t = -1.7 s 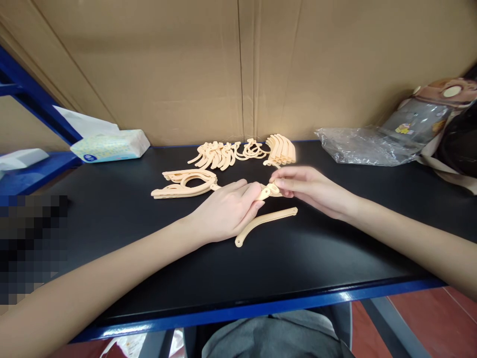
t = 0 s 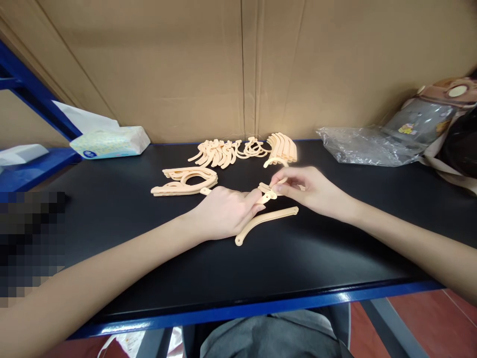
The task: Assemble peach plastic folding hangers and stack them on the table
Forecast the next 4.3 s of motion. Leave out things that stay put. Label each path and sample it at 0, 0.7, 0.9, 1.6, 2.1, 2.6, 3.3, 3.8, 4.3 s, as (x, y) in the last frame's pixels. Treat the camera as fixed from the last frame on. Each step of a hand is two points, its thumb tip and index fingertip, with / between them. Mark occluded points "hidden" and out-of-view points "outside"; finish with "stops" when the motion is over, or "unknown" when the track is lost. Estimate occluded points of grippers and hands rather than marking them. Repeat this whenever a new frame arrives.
peach curved hanger arm: (262, 199) (261, 199) (260, 199) (258, 201) (230, 211) (226, 212) (226, 218) (226, 220) (226, 222)
peach curved hanger arm: (265, 217) (265, 217) (265, 217) (265, 217) (261, 223) (253, 235) (267, 229) (275, 207) (272, 207)
peach hanger hook: (279, 161) (280, 163) (280, 164) (277, 165) (263, 165) (254, 166) (254, 167) (257, 169) (261, 167)
left hand: (261, 205)/(256, 201) (260, 206)/(251, 205) (258, 204)/(251, 204) (268, 201)/(259, 213) (258, 193)/(254, 199) (253, 191)/(254, 191) (256, 189)/(255, 196) (262, 192)/(262, 199) (262, 194)/(266, 203)
right hand: (272, 188)/(272, 191) (274, 190)/(271, 193) (273, 193)/(270, 195) (269, 195)/(263, 195) (269, 215)/(255, 203) (260, 240)/(251, 236) (268, 221)/(256, 218) (265, 211)/(276, 216) (265, 210)/(277, 214)

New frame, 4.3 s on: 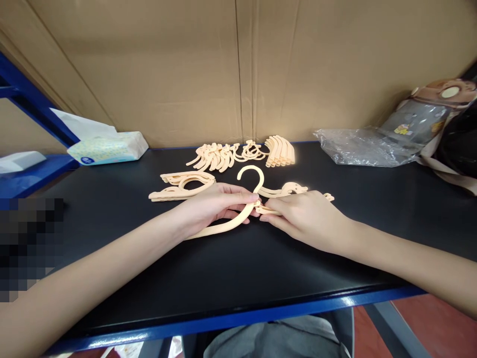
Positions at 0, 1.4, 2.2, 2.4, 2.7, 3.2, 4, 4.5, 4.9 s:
peach curved hanger arm: (224, 227) (229, 230) (231, 227) (229, 228) (230, 228) (230, 229) (232, 229) (242, 223) (245, 221)
peach curved hanger arm: (271, 211) (269, 215) (268, 215) (268, 216) (268, 214) (270, 216) (281, 212) (278, 181) (271, 179)
peach hanger hook: (259, 171) (260, 175) (265, 176) (265, 177) (265, 176) (266, 178) (254, 182) (260, 179) (259, 179)
left hand: (260, 197)/(264, 207) (266, 205)/(256, 214) (262, 205)/(262, 213) (263, 206)/(262, 213) (263, 204)/(262, 214) (263, 207)/(261, 216) (272, 213)/(260, 223) (267, 207)/(259, 224) (266, 207)/(258, 224)
right hand: (264, 214)/(276, 218) (263, 219)/(269, 220) (262, 220)/(273, 220) (264, 220)/(273, 220) (263, 218)/(274, 218) (266, 219)/(279, 222) (264, 221)/(277, 214) (264, 215)/(273, 198) (263, 214)/(264, 191)

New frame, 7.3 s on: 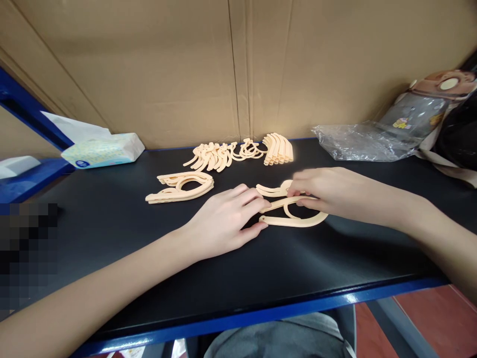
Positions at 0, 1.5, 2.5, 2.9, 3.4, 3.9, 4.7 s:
peach curved hanger arm: (295, 222) (297, 222) (294, 221) (294, 221) (294, 221) (294, 221) (273, 234)
peach hanger hook: (287, 211) (287, 211) (289, 211) (289, 211) (289, 211) (289, 211) (278, 204)
small peach hanger end piece: (277, 193) (277, 193) (279, 194) (268, 201) (262, 197) (261, 207) (248, 197)
left hand: (266, 222)/(268, 209) (264, 217)/(264, 222) (258, 198)/(265, 195) (270, 215)/(263, 202) (258, 199)/(260, 199) (264, 210)/(257, 205) (253, 200)/(245, 206)
right hand: (300, 198)/(298, 204) (297, 180)/(298, 179) (297, 179)/(302, 181) (283, 192)/(288, 194) (273, 193)/(282, 198) (271, 194)/(277, 204) (279, 237)/(287, 242)

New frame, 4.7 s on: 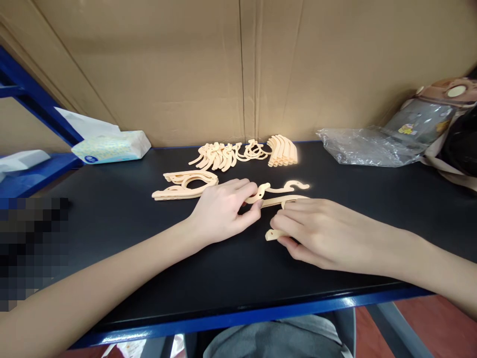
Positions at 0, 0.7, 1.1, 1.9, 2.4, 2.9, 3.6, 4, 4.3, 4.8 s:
peach curved hanger arm: (277, 234) (266, 214) (268, 201) (274, 196) (275, 197) (276, 197) (274, 200) (273, 203) stops
peach curved hanger arm: (287, 199) (282, 179) (289, 164) (293, 161) (293, 162) (291, 160) (289, 163) (288, 167) stops
peach hanger hook: (283, 205) (276, 187) (282, 175) (287, 173) (286, 173) (284, 172) (283, 175) (281, 178) stops
small peach hanger end piece: (254, 197) (245, 183) (243, 178) (250, 189) (253, 193) (252, 196) (253, 201) (253, 204) hidden hidden
left hand: (258, 200)/(250, 206) (250, 185)/(241, 199) (246, 180)/(247, 188) (249, 194)/(247, 202) (249, 202)/(246, 206) (254, 205)/(247, 208) (261, 207)/(247, 204) stops
right hand: (283, 237)/(290, 242) (278, 214)/(274, 213) (284, 201)/(269, 194) (279, 201)/(270, 193) (277, 201)/(271, 193) (276, 202)/(269, 191) (275, 205)/(269, 199) (276, 208)/(270, 203) (275, 210)/(274, 212) (276, 210)/(273, 210)

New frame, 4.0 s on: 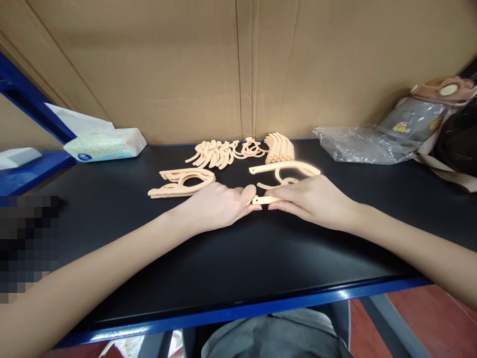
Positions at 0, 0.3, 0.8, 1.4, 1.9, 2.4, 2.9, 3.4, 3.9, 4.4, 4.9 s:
left hand: (255, 207)/(242, 202) (256, 207)/(241, 203) (256, 206)/(241, 203) (256, 205)/(240, 204) (254, 205)/(241, 206) (254, 206)/(240, 207) (256, 208)/(241, 206) (258, 211)/(242, 209) (254, 208)/(242, 209) (262, 216)/(241, 207) (260, 204)/(254, 204)
right hand: (272, 204)/(267, 200) (271, 207)/(271, 209) (272, 206)/(270, 207) (271, 207)/(272, 209) (272, 207)/(272, 208) (271, 208)/(271, 208) (271, 207)/(272, 208) (271, 206)/(276, 209) (271, 209)/(273, 210) (272, 205)/(267, 203) (272, 202)/(265, 200)

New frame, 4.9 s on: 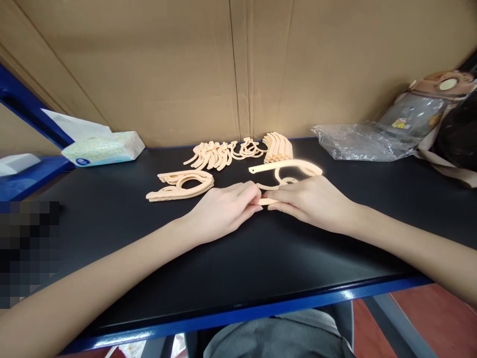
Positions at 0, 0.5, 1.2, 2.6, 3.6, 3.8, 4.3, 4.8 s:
peach curved hanger arm: (269, 201) (272, 196) (282, 203) (272, 200) (271, 201) (271, 202) (269, 206) (269, 206)
peach curved hanger arm: (285, 163) (290, 152) (295, 162) (286, 166) (285, 160) (285, 163) (282, 170) (283, 174)
peach hanger hook: (277, 174) (281, 166) (288, 173) (280, 176) (279, 172) (279, 175) (276, 180) (277, 183)
small peach hanger end piece: (248, 206) (250, 201) (250, 214) (250, 194) (251, 202) (252, 204) hidden hidden
left hand: (258, 205)/(252, 205) (254, 206)/(247, 207) (260, 217)/(248, 216) (254, 201)/(247, 203) (258, 208)/(245, 207) stops
right hand: (271, 203)/(264, 201) (273, 200)/(262, 197) (267, 212)/(269, 215) (271, 205)/(265, 204) (270, 204)/(267, 205) (270, 206)/(267, 209) (269, 211)/(269, 214) (269, 212)/(269, 217)

